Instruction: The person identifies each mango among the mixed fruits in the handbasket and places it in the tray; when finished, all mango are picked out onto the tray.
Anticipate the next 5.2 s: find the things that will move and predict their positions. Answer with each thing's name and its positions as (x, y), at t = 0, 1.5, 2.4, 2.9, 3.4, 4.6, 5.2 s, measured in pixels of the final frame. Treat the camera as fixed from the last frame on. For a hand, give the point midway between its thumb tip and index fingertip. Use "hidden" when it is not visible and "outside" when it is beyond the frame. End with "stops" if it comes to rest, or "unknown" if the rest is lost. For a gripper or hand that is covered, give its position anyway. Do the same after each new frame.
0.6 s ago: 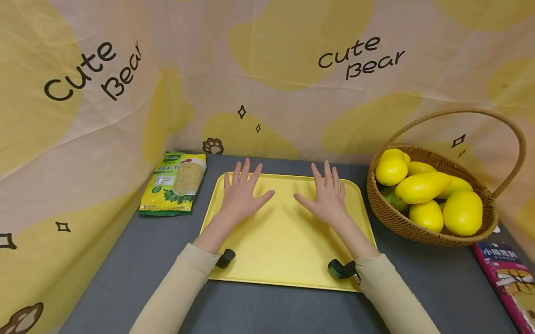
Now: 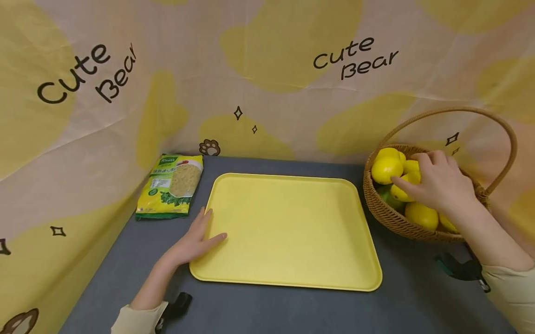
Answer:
yellow mango: (410, 186) (368, 172) (269, 194) (247, 192) (238, 191) stops
right hand: (400, 170) (371, 165) (267, 189) (244, 188) (235, 187) (239, 182) (274, 176)

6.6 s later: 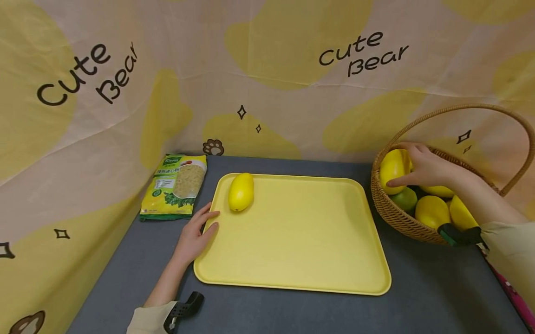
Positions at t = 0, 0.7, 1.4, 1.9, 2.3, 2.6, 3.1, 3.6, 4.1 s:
yellow mango: (395, 172) (393, 170) (406, 168) (363, 178) (324, 191) (309, 194) (291, 193) (280, 193) (278, 195)
right hand: (391, 164) (388, 167) (409, 160) (368, 170) (326, 185) (310, 187) (291, 188) (279, 187) (276, 189)

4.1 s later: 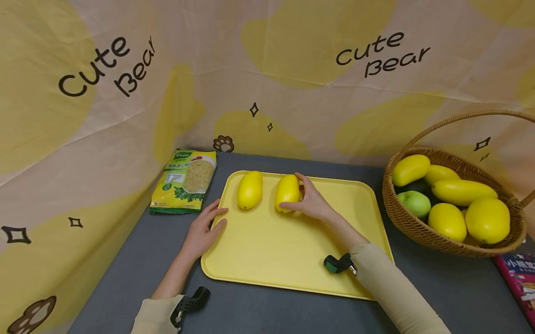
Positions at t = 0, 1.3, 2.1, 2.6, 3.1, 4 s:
yellow mango: (487, 220) (487, 220) (487, 220) (487, 220) (490, 221) (465, 200)
right hand: (285, 188) (295, 185) (379, 192) (462, 189) (487, 211) (457, 189)

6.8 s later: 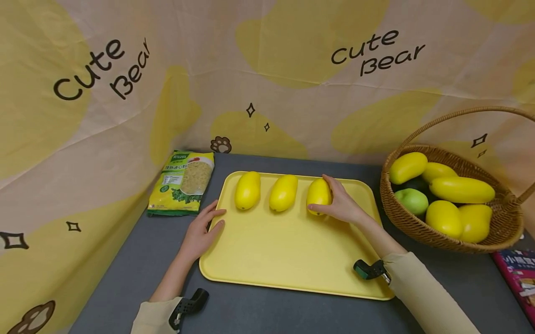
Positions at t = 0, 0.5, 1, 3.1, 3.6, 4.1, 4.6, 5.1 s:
yellow mango: (461, 190) (461, 190) (461, 190) (455, 188) (449, 180) (449, 177) (442, 179) (433, 184)
right hand: (314, 190) (312, 191) (313, 191) (461, 187) (456, 177) (458, 161) (450, 160) (431, 169)

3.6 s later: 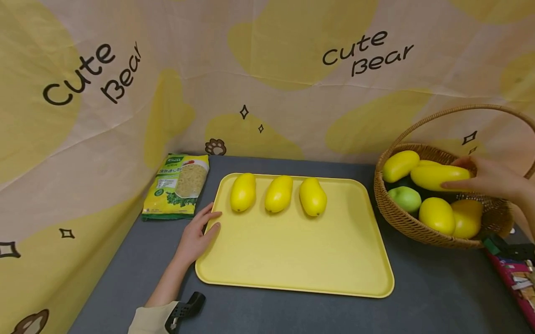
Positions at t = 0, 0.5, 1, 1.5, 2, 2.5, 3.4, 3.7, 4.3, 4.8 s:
yellow mango: (441, 177) (441, 174) (434, 177) (425, 182) (426, 181) (433, 170) (356, 201) (350, 203) (344, 200) (344, 201)
right hand: (448, 174) (449, 159) (441, 158) (423, 167) (418, 172) (429, 162) (353, 197) (345, 200) (338, 199) (338, 200)

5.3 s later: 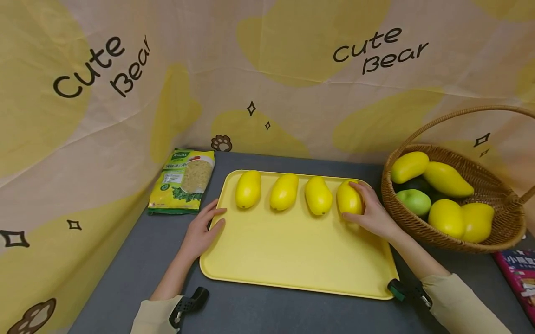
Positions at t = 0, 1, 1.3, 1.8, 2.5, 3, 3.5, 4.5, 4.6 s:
yellow mango: (446, 219) (446, 219) (446, 219) (446, 219) (447, 218) (444, 212) (438, 201) (398, 194) (387, 197)
right hand: (344, 200) (347, 202) (355, 211) (398, 201) (444, 207) (441, 206) (433, 196) (399, 184) (385, 189)

